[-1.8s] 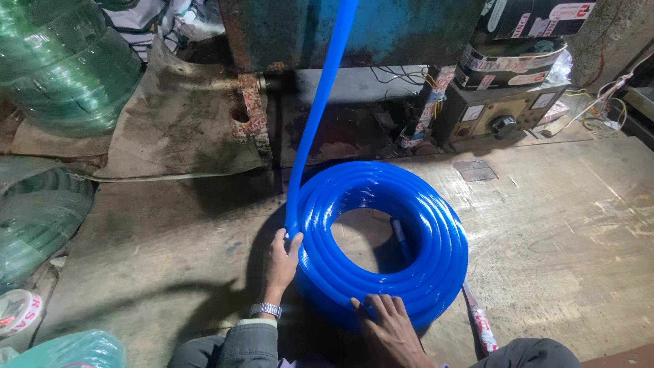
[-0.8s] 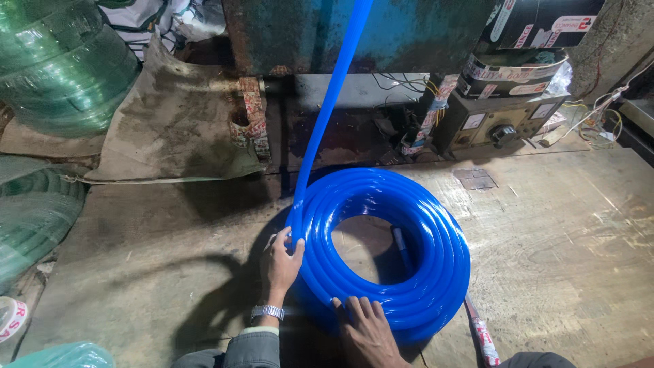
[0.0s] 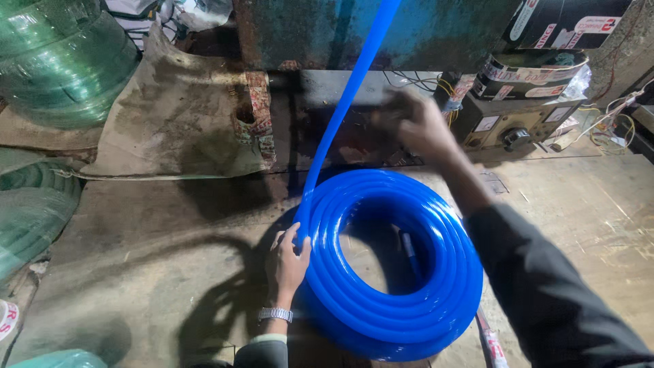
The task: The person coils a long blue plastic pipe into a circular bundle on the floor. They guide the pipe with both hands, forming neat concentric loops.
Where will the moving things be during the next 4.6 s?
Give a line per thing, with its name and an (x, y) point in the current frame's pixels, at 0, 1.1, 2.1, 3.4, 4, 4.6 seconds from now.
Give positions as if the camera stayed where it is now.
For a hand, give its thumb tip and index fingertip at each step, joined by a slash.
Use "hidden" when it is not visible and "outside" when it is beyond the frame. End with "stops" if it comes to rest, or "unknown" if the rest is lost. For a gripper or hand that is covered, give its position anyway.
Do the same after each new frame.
left hand: (306, 237)/(298, 223) (308, 237)/(308, 224) (308, 239)/(307, 227) (306, 238)/(308, 225) (307, 234)/(308, 226) (286, 231)/(289, 220)
right hand: (367, 125)/(376, 103) (445, 82)/(458, 68) (439, 112)/(451, 100) (440, 137)/(453, 129) (445, 147)/(455, 135) (443, 162)/(449, 144)

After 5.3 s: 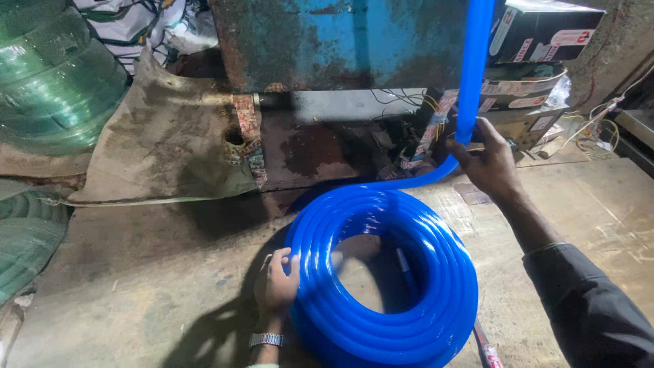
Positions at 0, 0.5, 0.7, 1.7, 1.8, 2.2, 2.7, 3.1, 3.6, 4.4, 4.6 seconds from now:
long blue plastic pipe: (376, 205) (380, 206) (380, 207) (379, 208) (379, 208) (381, 208) (383, 209) (385, 210) (387, 210) (390, 212) (420, 215)
left hand: (295, 257)/(289, 249) (300, 258)/(292, 244) (298, 258)/(293, 243) (298, 258)/(292, 246) (299, 258)/(292, 246) (301, 261)/(300, 248) (300, 265)/(299, 252) (303, 230)/(307, 219) (304, 227)/(311, 213) (438, 150)/(410, 123) (492, 127)/(456, 106)
right hand: (449, 144)/(456, 123) (467, 158)/(475, 150) (460, 169)/(470, 153) (472, 210)/(483, 194) (473, 211)/(484, 195) (465, 217)/(473, 204) (468, 221)/(472, 211) (477, 230)/(483, 217) (477, 250)/(481, 237) (469, 272)/(473, 251) (469, 273)/(471, 254)

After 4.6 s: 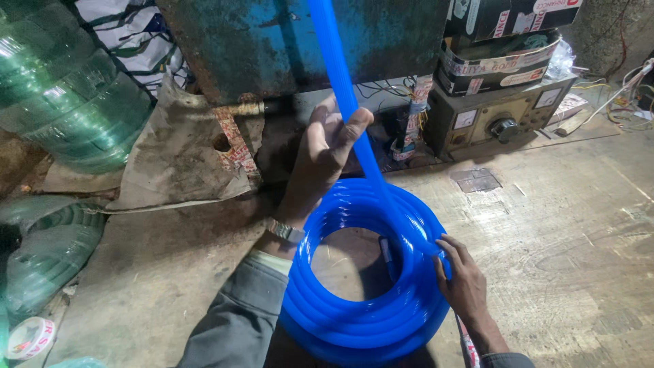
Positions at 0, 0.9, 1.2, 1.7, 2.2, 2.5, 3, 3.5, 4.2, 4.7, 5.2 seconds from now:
long blue plastic pipe: (358, 202) (376, 198) (376, 196) (374, 199) (374, 199) (375, 200) (371, 201) (370, 201) (367, 201) (362, 200) (359, 201)
left hand: (361, 114)/(353, 97) (345, 208)/(370, 196) (342, 223)/(372, 220) (344, 240)/(374, 237) (356, 251)/(388, 250) (359, 259)/(391, 257) (358, 273)/(388, 272) (360, 288)/(386, 282) (367, 290)/(382, 320) (363, 310)/(369, 331) (353, 317)/(363, 330)
right hand: (434, 259)/(436, 240) (454, 231)/(445, 234) (451, 232)/(442, 219) (449, 236)/(436, 232) (445, 238)/(447, 234) (445, 240)/(450, 229) (448, 246)/(453, 236) (444, 248)/(452, 236) (443, 255)/(448, 241) (443, 260)/(448, 243) (443, 275)/(448, 244)

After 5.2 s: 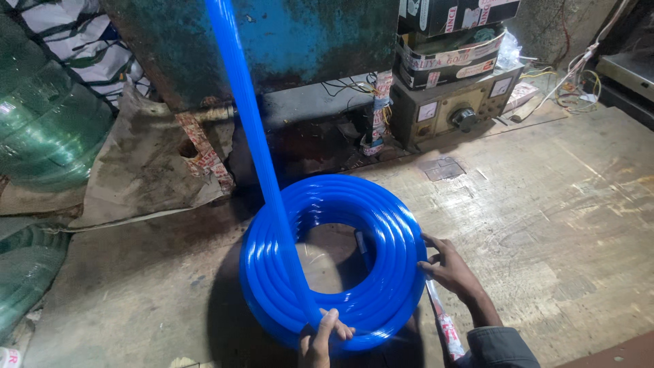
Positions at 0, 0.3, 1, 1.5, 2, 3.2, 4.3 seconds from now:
long blue plastic pipe: (332, 198) (330, 202) (326, 203) (321, 206) (321, 208) (314, 213) (317, 205)
left hand: (332, 312)/(343, 324) (331, 315)/(338, 339) (317, 322)/(333, 341) (280, 310)/(283, 301) (253, 295)/(258, 301) (251, 301)/(263, 315) (237, 262)/(240, 272)
right hand: (417, 263)/(420, 233) (416, 263)/(422, 239) (396, 339)/(399, 308) (389, 337)/(385, 319) (387, 342)/(385, 323) (358, 358)/(341, 348) (318, 360)/(308, 330)

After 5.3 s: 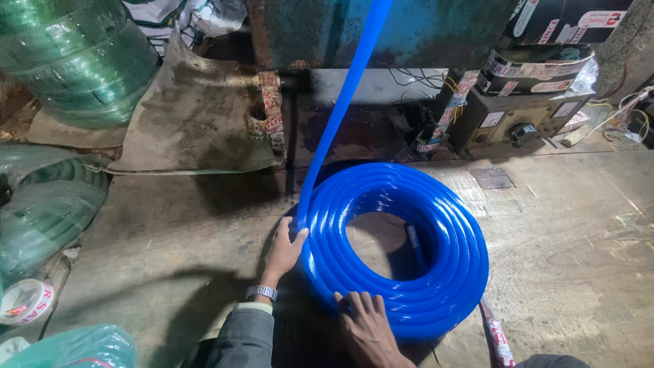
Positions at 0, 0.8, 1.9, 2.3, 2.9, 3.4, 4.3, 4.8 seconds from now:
left hand: (305, 228)/(290, 216) (303, 229)/(293, 218) (303, 218)/(297, 211) (304, 219)/(301, 206) (305, 219)/(306, 204) (305, 220)/(306, 207) stops
right hand: (344, 319)/(335, 293) (318, 306)/(316, 280) (364, 139)/(366, 133) (380, 38)/(396, 5) (426, 72)/(437, 62) (409, 92)/(414, 79) (425, 111)/(433, 96) (415, 127)/(419, 106)

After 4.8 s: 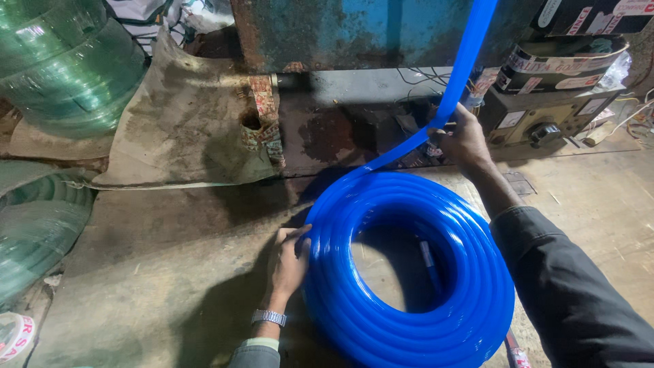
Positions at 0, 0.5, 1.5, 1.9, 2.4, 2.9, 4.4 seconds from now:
right hand: (430, 135)/(435, 110) (447, 138)/(455, 121) (444, 139)/(452, 136) (477, 120)/(490, 109) (491, 136)/(501, 130) (483, 159)/(485, 145) (494, 189)/(500, 176)

